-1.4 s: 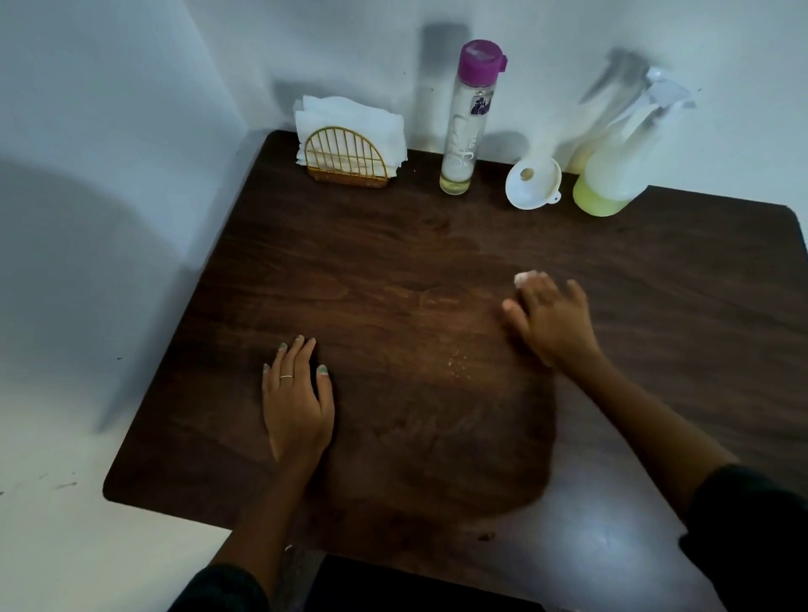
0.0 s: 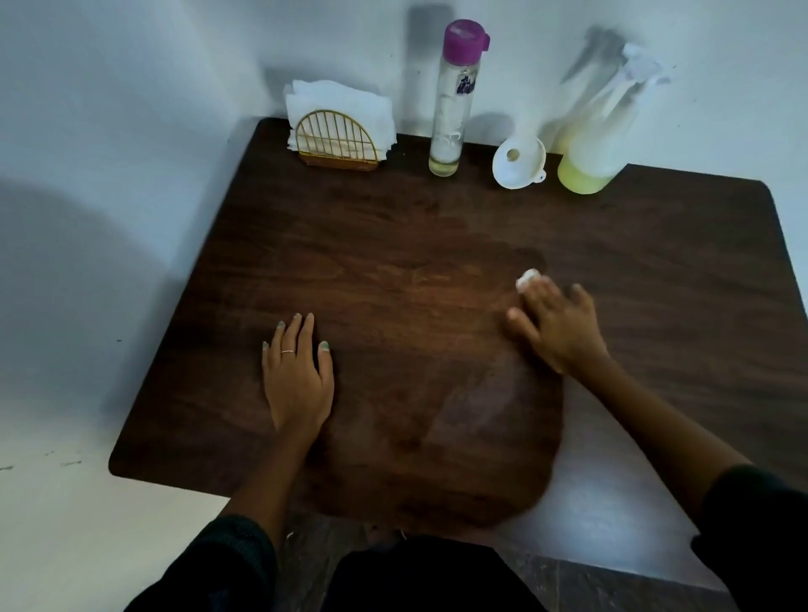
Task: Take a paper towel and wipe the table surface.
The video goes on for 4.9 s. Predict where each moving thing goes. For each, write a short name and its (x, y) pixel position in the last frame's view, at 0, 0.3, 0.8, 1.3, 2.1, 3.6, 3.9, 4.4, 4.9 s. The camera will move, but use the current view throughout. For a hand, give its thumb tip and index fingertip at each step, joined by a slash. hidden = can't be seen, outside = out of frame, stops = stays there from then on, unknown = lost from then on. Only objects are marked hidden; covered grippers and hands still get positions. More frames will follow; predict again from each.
crumpled white paper towel: (528, 280) (427, 394) (543, 300) (553, 309) (519, 276) (437, 344) (502, 368) (412, 431) (562, 403)
left hand: (321, 345)/(305, 320) (321, 344)/(306, 320) (328, 358)/(307, 330) (319, 375)/(299, 343) (304, 373)/(286, 341) (284, 378)/(265, 353) (295, 386)/(270, 360) (373, 414)/(389, 404) (562, 408)/(568, 398)
right hand: (512, 307)/(526, 286) (418, 451)/(429, 397) (517, 322)/(534, 307) (541, 329)/(545, 317) (492, 292)/(510, 279) (440, 380)/(431, 356) (499, 391)/(501, 389) (420, 433)/(407, 429) (565, 401)/(572, 401)

